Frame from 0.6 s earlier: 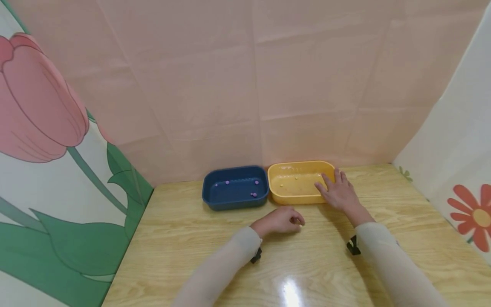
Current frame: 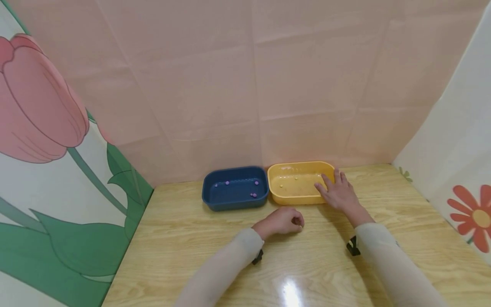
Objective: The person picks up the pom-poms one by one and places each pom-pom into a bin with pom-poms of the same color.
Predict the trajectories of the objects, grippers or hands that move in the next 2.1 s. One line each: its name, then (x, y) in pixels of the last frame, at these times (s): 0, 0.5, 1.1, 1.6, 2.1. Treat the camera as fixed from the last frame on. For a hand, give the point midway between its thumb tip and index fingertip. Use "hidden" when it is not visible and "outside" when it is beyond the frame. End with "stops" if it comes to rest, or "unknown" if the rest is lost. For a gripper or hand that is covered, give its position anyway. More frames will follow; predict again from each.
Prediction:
small yellow pom-pom: (300, 219) (301, 212) (294, 190) (291, 182) hidden
left hand: (311, 230) (312, 212) (305, 190) (301, 182) (301, 181)

